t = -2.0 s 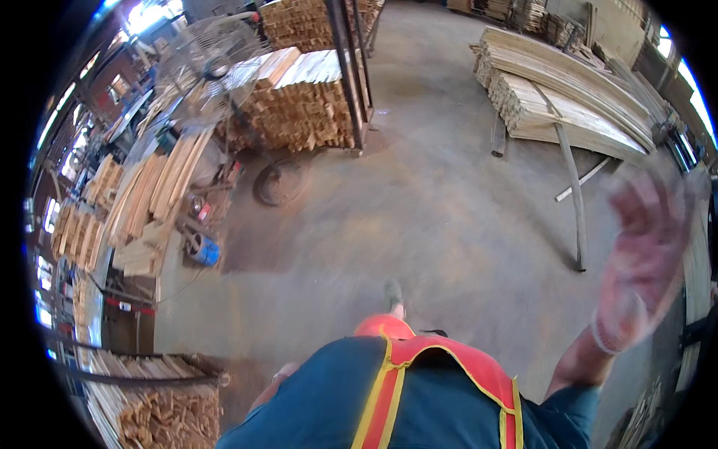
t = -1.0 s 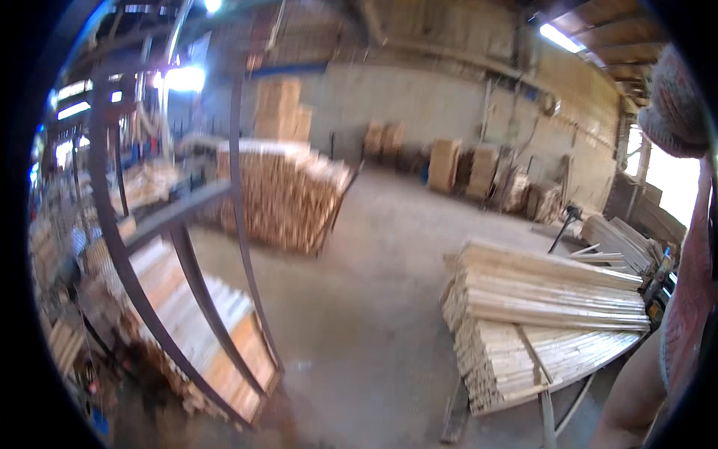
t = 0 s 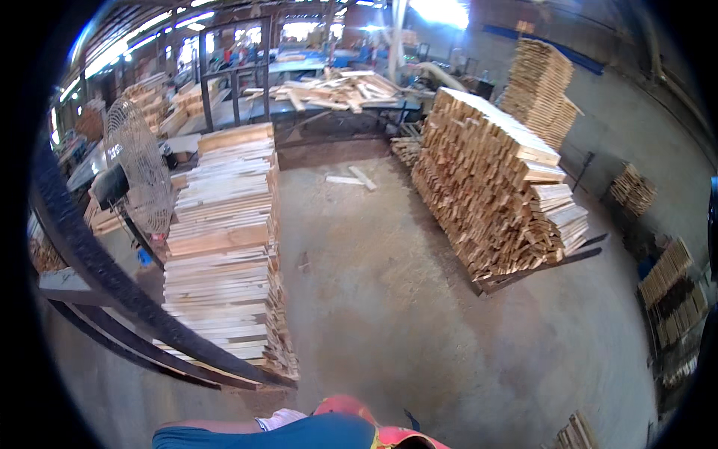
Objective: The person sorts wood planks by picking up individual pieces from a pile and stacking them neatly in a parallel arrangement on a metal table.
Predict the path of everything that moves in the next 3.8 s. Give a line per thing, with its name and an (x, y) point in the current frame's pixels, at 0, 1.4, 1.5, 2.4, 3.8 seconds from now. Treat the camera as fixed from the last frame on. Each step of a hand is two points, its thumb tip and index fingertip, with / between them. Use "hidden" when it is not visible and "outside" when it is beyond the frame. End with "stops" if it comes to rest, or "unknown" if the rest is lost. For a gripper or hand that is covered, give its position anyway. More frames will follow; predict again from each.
right hand: (444, 380)/(453, 349) (394, 152)/(387, 149) (384, 148)/(377, 145) (337, 101)/(332, 101) (310, 85)/(316, 84)

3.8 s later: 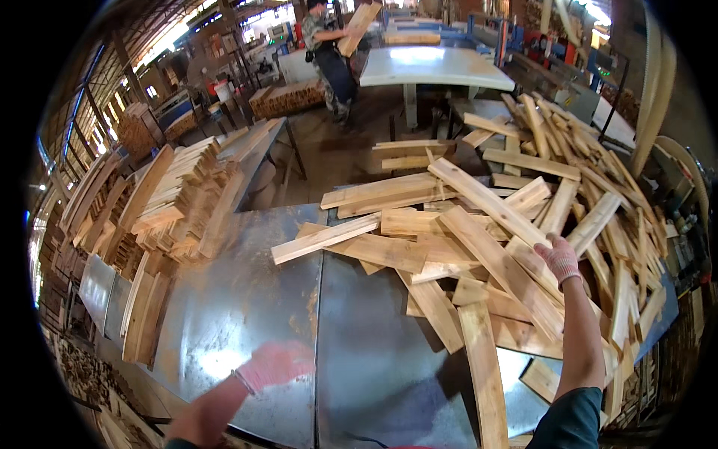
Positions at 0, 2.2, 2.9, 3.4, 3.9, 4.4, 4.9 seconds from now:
bundle of parallel wood planks: hidden (253, 378) (268, 387) (257, 392) (261, 383) (277, 377) (270, 379)
wide pale wood plank: (499, 269) (357, 350) hidden hidden hidden hidden hidden
tan wood plank: hidden (336, 377) (336, 377) (315, 387) (259, 384) hidden hidden
reddish wood plank: hidden (346, 287) (346, 287) (346, 287) (346, 287) (315, 338) hidden
broad tan wood plank: hidden (481, 294) (481, 294) (481, 294) (481, 294) (481, 294) (454, 256)
left hand: (308, 371)/(312, 359) (276, 389)/(262, 366) (287, 401)/(262, 371) (291, 409)/(264, 379) (291, 415)/(260, 387) (284, 413)/(256, 388) (299, 414)/(261, 386)
right hand: (537, 249)/(550, 236) (329, 396)/(338, 389) (456, 398)/(484, 365) (351, 365)/(373, 352) (299, 388)/(312, 369) (311, 404)/(326, 369) (491, 302)/(490, 270)

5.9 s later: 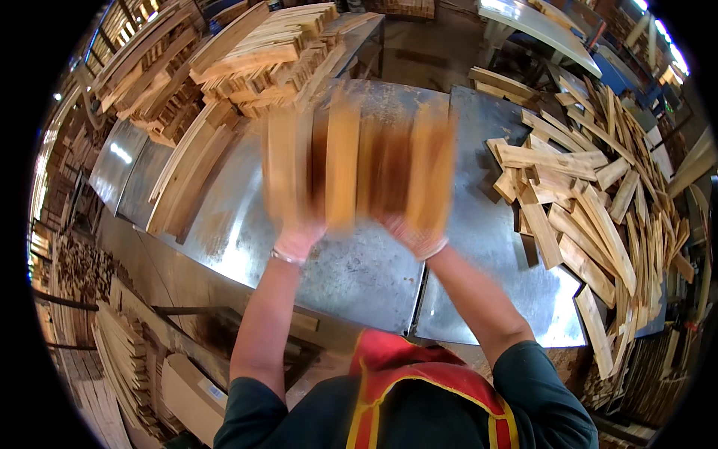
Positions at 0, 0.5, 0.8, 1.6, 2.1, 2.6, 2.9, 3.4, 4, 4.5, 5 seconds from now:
bundle of parallel wood planks: (359, 168) (349, 257) (400, 247) (405, 257) (359, 257) (345, 266) (365, 246) (365, 246) (339, 256) (327, 251) (327, 251)
pale wood plank: (595, 331) (595, 331) (599, 324) (490, 243) hidden hidden hidden hidden hidden hidden hidden
pale wood plank: (606, 230) (606, 230) (606, 230) (587, 225) (475, 253) hidden hidden hidden hidden hidden hidden
yellowish wood plank: hidden hidden hidden hidden (599, 239) (599, 239) (602, 239) (576, 197) hidden hidden hidden
streaked wood plank: hidden (621, 192) (621, 192) (621, 192) (621, 192) (621, 192) (621, 192) (621, 192) (585, 246) (629, 134) (629, 134)
left hand: (334, 200)/(323, 173) (295, 280)/(296, 270) (377, 268)/(375, 240) (484, 268)/(477, 260) (361, 300)/(331, 273) (324, 295)/(293, 275) (454, 294)/(442, 256) (571, 247)/(561, 236) (368, 309)/(356, 277) (471, 238)/(466, 207) (542, 160)/(530, 141)
right hand: (358, 208)/(393, 154) (395, 298)/(396, 271) (568, 304)/(586, 285) (588, 256)/(603, 223) (480, 272)/(479, 247) (470, 269)/(462, 257) (588, 244)/(595, 223) (604, 202)/(618, 198) (563, 291)/(558, 279) (604, 196)/(603, 195) (568, 196)/(582, 197)

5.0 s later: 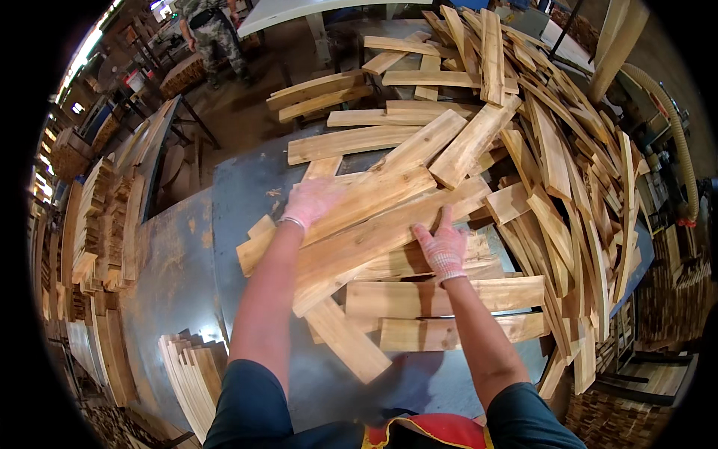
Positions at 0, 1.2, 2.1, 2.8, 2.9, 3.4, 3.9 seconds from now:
bundle of parallel wood planks: (196, 382) (205, 407) (215, 414) (213, 421) (216, 420) (222, 412) (222, 412)
brownish wood plank: (393, 232) (266, 390) hidden hidden hidden hidden hidden
knotty wood plank: hidden hidden (310, 292) (235, 396) (235, 402) hidden hidden
long pale wood plank: hidden hidden (384, 344) (260, 370) (240, 389) hidden hidden
tan wood plank: hidden hidden (295, 272) (295, 272) (295, 272) (295, 272) (307, 302)
left hand: (349, 201)/(327, 178) (253, 410)/(227, 397) (341, 346)/(305, 333) (286, 439)/(267, 431) (285, 441)/(259, 430) (290, 357)/(254, 331) (312, 367)/(294, 341)
right hand: (414, 229)/(450, 208) (248, 396)/(242, 363) (383, 366)/(387, 352) (287, 421)/(296, 406) (275, 437)/(281, 426) (448, 368)/(450, 355) (421, 372)/(419, 371)

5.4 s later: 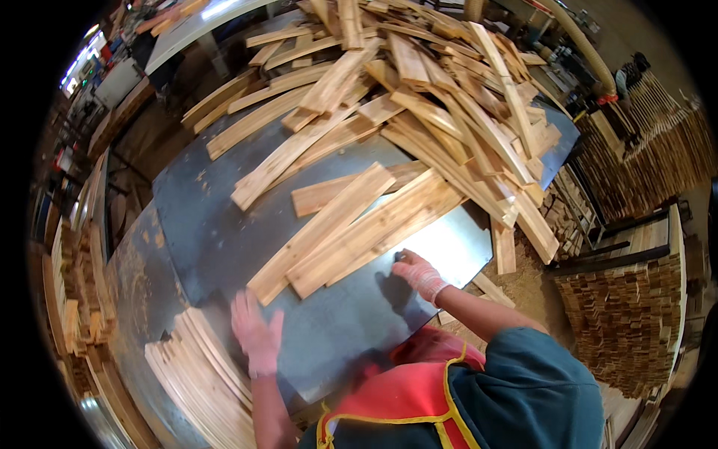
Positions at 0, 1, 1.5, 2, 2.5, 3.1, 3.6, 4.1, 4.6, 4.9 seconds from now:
bundle of parallel wood planks: (204, 379) (204, 379) (218, 393) (222, 386) (222, 386) (218, 386) (229, 385) (229, 385) (229, 385) (236, 396)
wide knotty wood plank: (370, 232) (300, 329) hidden hidden hidden hidden hidden hidden hidden hidden
knotty yellowish wood plank: (398, 233) (398, 233) (398, 233) (397, 280) (310, 292) hidden hidden hidden hidden hidden
reddish wood plank: (353, 189) (353, 189) (353, 189) (353, 189) (348, 209) hidden hidden hidden hidden hidden
pair of pale wood planks: hidden hidden hidden hidden hidden hidden (452, 177) (430, 185) (308, 298) (265, 356)
long pale wood plank: hidden hidden hidden hidden hidden hidden hidden (538, 210) (486, 158) (400, 201)
left hand: (280, 315)/(249, 292) (339, 370)/(312, 358) (296, 420)/(265, 410) (382, 340)/(353, 307) (345, 349)/(324, 351) (292, 390)/(271, 382) (401, 290)/(377, 271) (436, 211)/(431, 210) (352, 375)/(331, 375) (314, 408)/(281, 410)
right hand: (390, 264)/(397, 253) (314, 334)/(315, 305) (272, 400)/(263, 375) (400, 290)/(373, 272) (372, 224)/(354, 202) (293, 354)/(282, 340) (521, 219)/(532, 206) (478, 235)/(467, 215) (465, 146)/(463, 122) (419, 242)/(408, 193)

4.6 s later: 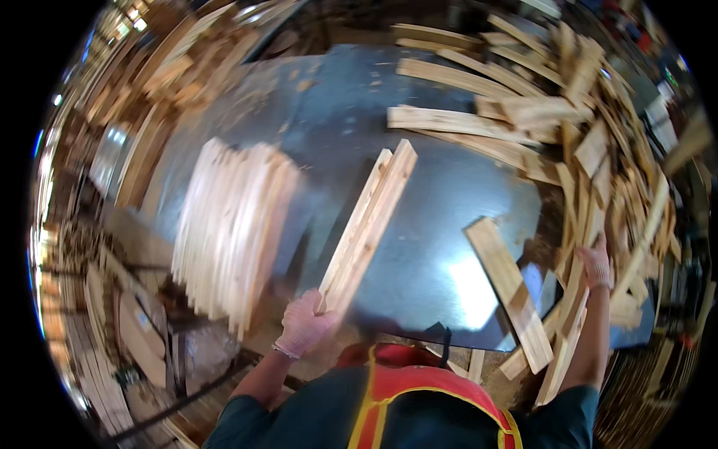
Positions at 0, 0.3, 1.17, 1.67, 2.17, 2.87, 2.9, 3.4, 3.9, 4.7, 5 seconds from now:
bundle of parallel wood planks: (232, 233) (234, 237) (253, 237) (253, 237) (237, 246) (233, 239) (233, 239) (237, 237) (283, 248) (293, 177) (277, 101)
pair of pale wood planks: (365, 230) (288, 235) hidden hidden hidden hidden hidden hidden hidden hidden hidden
long pale wood plank: (581, 275) (499, 236) hidden hidden hidden hidden hidden hidden hidden hidden hidden
tan wood plank: (508, 292) (508, 292) (496, 280) (397, 229) hidden hidden hidden hidden hidden hidden hidden
broad tan wood plank: hidden hidden (568, 228) (578, 219) (371, 250) (328, 236) (328, 236) hidden hidden hidden hidden
pinkish wood plank: hidden hidden hidden hidden hidden (248, 261) (248, 261) (212, 224) (203, 227) hidden hidden
left hand: (329, 313)/(316, 297) (275, 304)/(253, 279) (386, 316)/(383, 277) (392, 275)/(360, 235) (275, 328)/(256, 315) (219, 332)/(239, 322) (212, 329)/(234, 317) (200, 289)/(198, 277) (269, 322)/(274, 315) (272, 199)/(263, 182) (246, 192)/(239, 162)
right hand: (577, 249)/(592, 231) (483, 278)/(511, 236) (487, 307)/(510, 275) (567, 241)/(556, 236) (362, 317)/(370, 302) (336, 250)/(350, 230) (335, 243)/(350, 226) (318, 265)/(328, 241) (319, 254)/(336, 228) (305, 205)/(326, 170) (299, 185)/(323, 131)

